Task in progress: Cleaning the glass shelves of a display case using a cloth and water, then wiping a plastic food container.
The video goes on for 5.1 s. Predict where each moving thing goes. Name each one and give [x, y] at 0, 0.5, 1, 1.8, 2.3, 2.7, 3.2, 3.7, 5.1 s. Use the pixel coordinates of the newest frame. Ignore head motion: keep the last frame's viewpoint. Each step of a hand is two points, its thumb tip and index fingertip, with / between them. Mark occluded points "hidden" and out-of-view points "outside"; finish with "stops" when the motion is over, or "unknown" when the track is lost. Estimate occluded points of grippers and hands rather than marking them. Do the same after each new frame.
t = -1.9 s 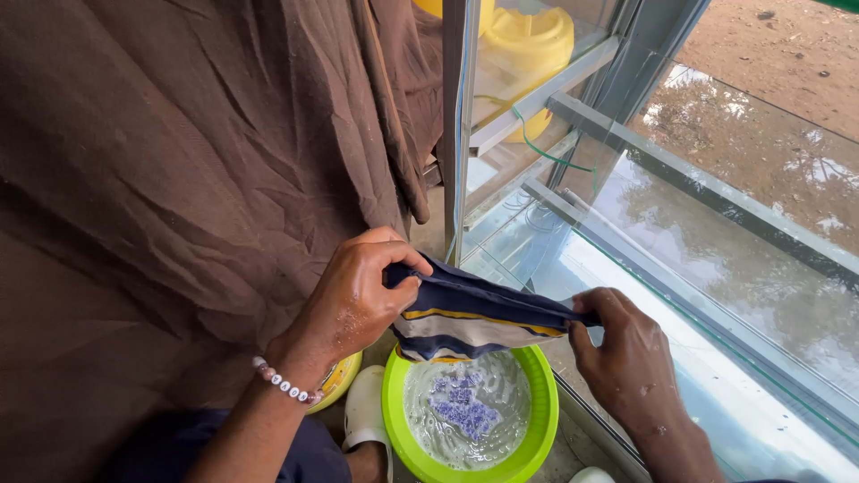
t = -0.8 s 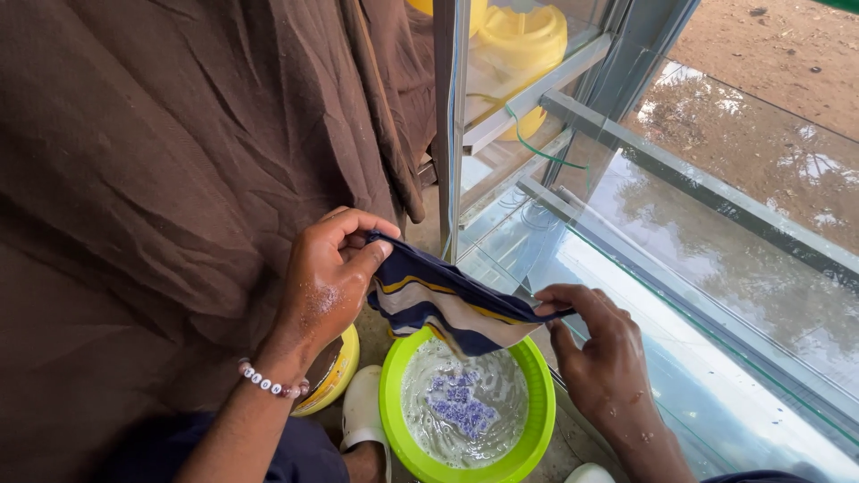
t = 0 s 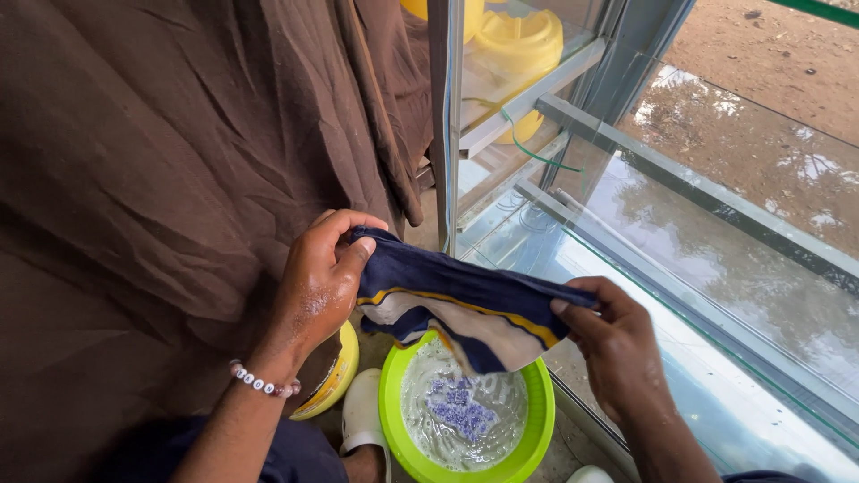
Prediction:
navy, beige and yellow striped cloth: [463, 303] [473, 358] [515, 353] [445, 274] [507, 345] [503, 305] [482, 315] [515, 358] [833, 226]
left hand: [364, 244]/[387, 232] [359, 301]/[381, 307] [502, 296]/[505, 297] [296, 191]/[301, 196] [443, 295]/[445, 302] [416, 269]/[395, 259] [401, 280]/[406, 277] [492, 296]/[481, 288] [524, 271]/[532, 265]
right hand: [557, 308]/[562, 294] [554, 292]/[554, 279] [506, 340]/[504, 318] [540, 318]/[529, 276] [570, 298]/[578, 315] [593, 303]/[584, 301] [556, 351]/[562, 350] [570, 322]/[546, 342] [763, 260]/[741, 229]

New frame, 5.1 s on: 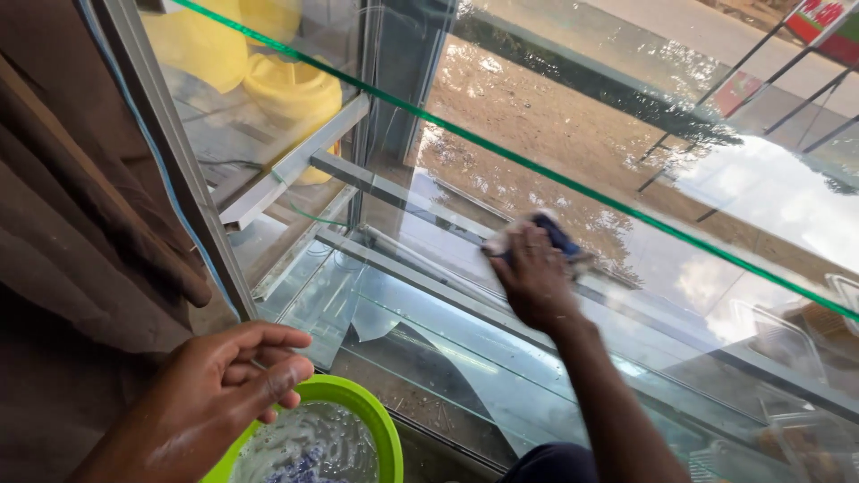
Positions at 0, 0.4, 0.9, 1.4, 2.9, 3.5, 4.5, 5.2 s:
navy, beige and yellow striped cloth: [540, 241] [512, 282] [505, 283] [373, 239] [565, 346] [578, 217] [362, 368] [478, 174]
left hand: [303, 360]/[317, 343] [344, 327]/[338, 301] [334, 329]/[334, 299] [329, 306]/[337, 281] [348, 316]/[338, 295] [393, 347]/[384, 300] [294, 337]/[288, 323] [373, 345]/[361, 298]
right hand: [508, 274]/[490, 253] [495, 353]/[490, 314] [499, 303]/[530, 267] [370, 268]/[367, 230] [586, 390]/[562, 343] [572, 220]/[566, 227] [400, 350]/[368, 375] [472, 181]/[471, 188]

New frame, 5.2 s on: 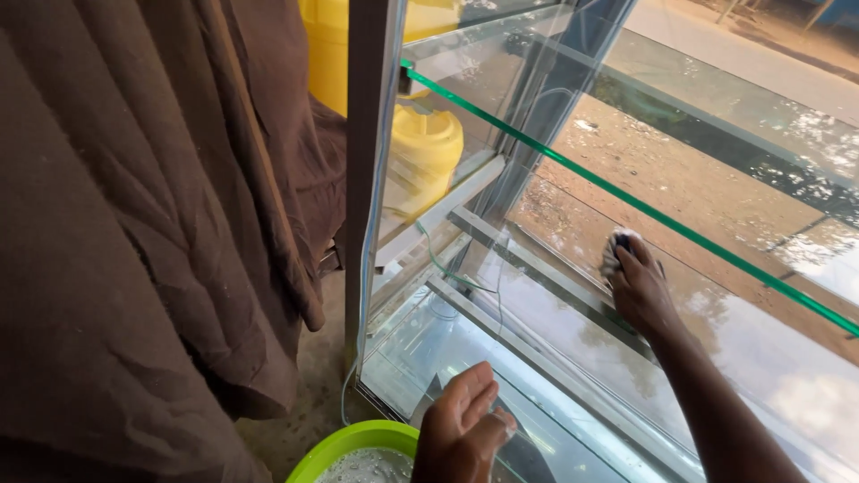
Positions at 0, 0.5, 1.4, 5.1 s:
navy, beige and yellow striped cloth: [617, 255] [539, 201] [528, 371] hidden
left hand: [508, 432]/[490, 370] [511, 432]/[491, 372] [495, 430]/[476, 374] outside
right hand: [612, 261]/[606, 268] [541, 214]/[529, 192] [524, 421]/[514, 364] outside

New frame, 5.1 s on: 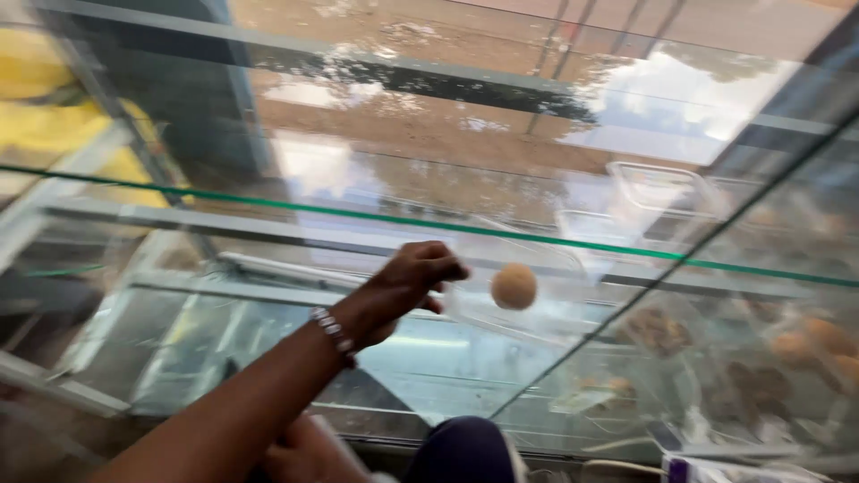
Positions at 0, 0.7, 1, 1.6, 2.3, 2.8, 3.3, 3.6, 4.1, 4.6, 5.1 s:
navy, beige and yellow striped cloth: hidden [306, 346] outside [4, 409] [10, 363] outside outside [10, 396] [65, 438] [128, 427] outside
clear plastic food container with a round bun: [517, 284] [126, 411] [48, 438] outside outside outside outside outside outside outside outside
left hand: [468, 270]/[454, 276] [53, 447]/[27, 462] outside outside outside outside outside outside outside outside outside
right hand: [260, 462]/[237, 452] [304, 350]/[311, 332] outside [15, 444]/[21, 399] [27, 392]/outside outside outside outside [20, 352]/[25, 352] [109, 354]/[115, 361] [48, 422]/[35, 430]

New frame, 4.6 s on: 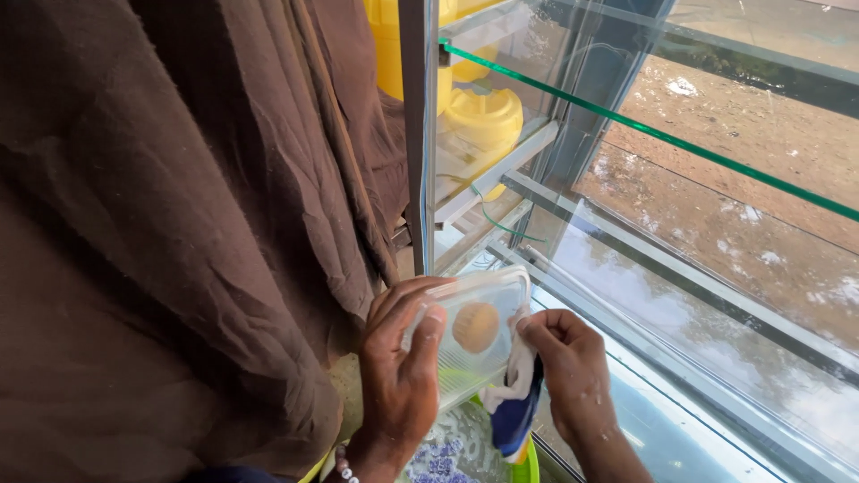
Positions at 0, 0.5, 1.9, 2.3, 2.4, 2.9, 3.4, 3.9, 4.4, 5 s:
navy, beige and yellow striped cloth: [514, 396] [449, 424] [541, 342] [511, 364] [510, 331] [491, 430] [512, 357] [462, 371] [485, 381] [477, 401]
clear plastic food container with a round bun: [467, 338] [451, 322] [459, 432] [458, 422] [457, 405] [424, 383] [440, 376] [407, 352] [399, 339] [420, 344]
left hand: [430, 311]/[456, 290] [408, 312]/[426, 282] [447, 364]/[462, 352] [441, 355]/[458, 345] [441, 354]/[457, 346] [396, 325]/[404, 323] [401, 369]/[382, 363] [374, 322]/[373, 332] [364, 311]/[363, 319] [383, 318]/[374, 283]
right hand: [523, 328]/[523, 336] [470, 355]/[455, 353] [463, 368]/[456, 364] [486, 350]/[482, 349] [493, 342]/[497, 340] [482, 381]/[487, 398] [519, 323]/[521, 331] [468, 373]/[462, 364] [501, 357]/[511, 375] [473, 377]/[491, 364]

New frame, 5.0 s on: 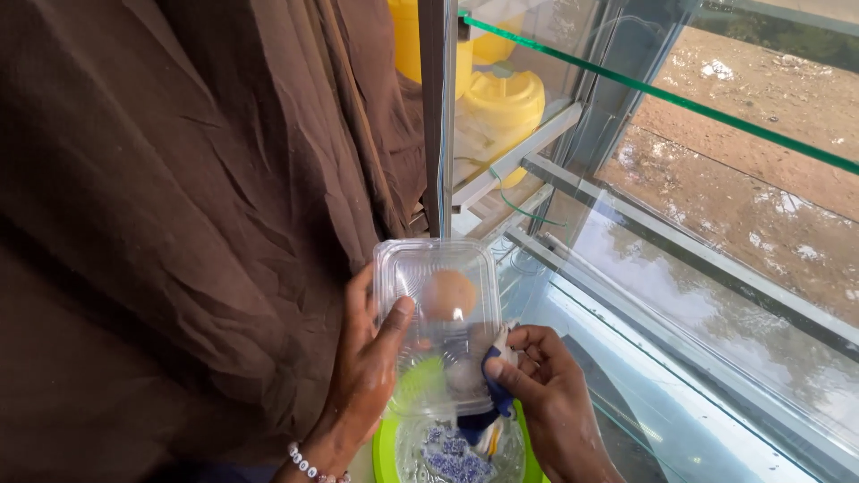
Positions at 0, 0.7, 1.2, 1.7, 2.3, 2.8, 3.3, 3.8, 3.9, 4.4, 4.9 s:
navy, beige and yellow striped cloth: [494, 386] [519, 372] [538, 393] [543, 359] [562, 391] [557, 390] [520, 370] [529, 381] [533, 382] [566, 399] [533, 382]
clear plastic food container with a round bun: [438, 327] [452, 335] [440, 331] [474, 360] [463, 390] [467, 422] [476, 437] [482, 444] [486, 445] [463, 403] [459, 369]
left hand: [401, 301]/[392, 266] [416, 298]/[401, 261] [401, 292]/[388, 256] [442, 320]/[438, 278] [445, 336]/[465, 294] [461, 370]/[486, 323] [482, 392]/[501, 336] [492, 396]/[512, 344] [492, 396]/[503, 343] [449, 335]/[456, 298] [424, 308]/[426, 274]
right hand: [490, 362]/[508, 349] [503, 327]/[517, 323] [544, 352]/[545, 338] [535, 325]/[541, 319] [552, 330]/[544, 339] [519, 345]/[520, 363] [490, 336]/[494, 356] [496, 345]/[507, 371] [504, 349]/[513, 375] [548, 349]/[549, 355] [531, 326]/[531, 335]

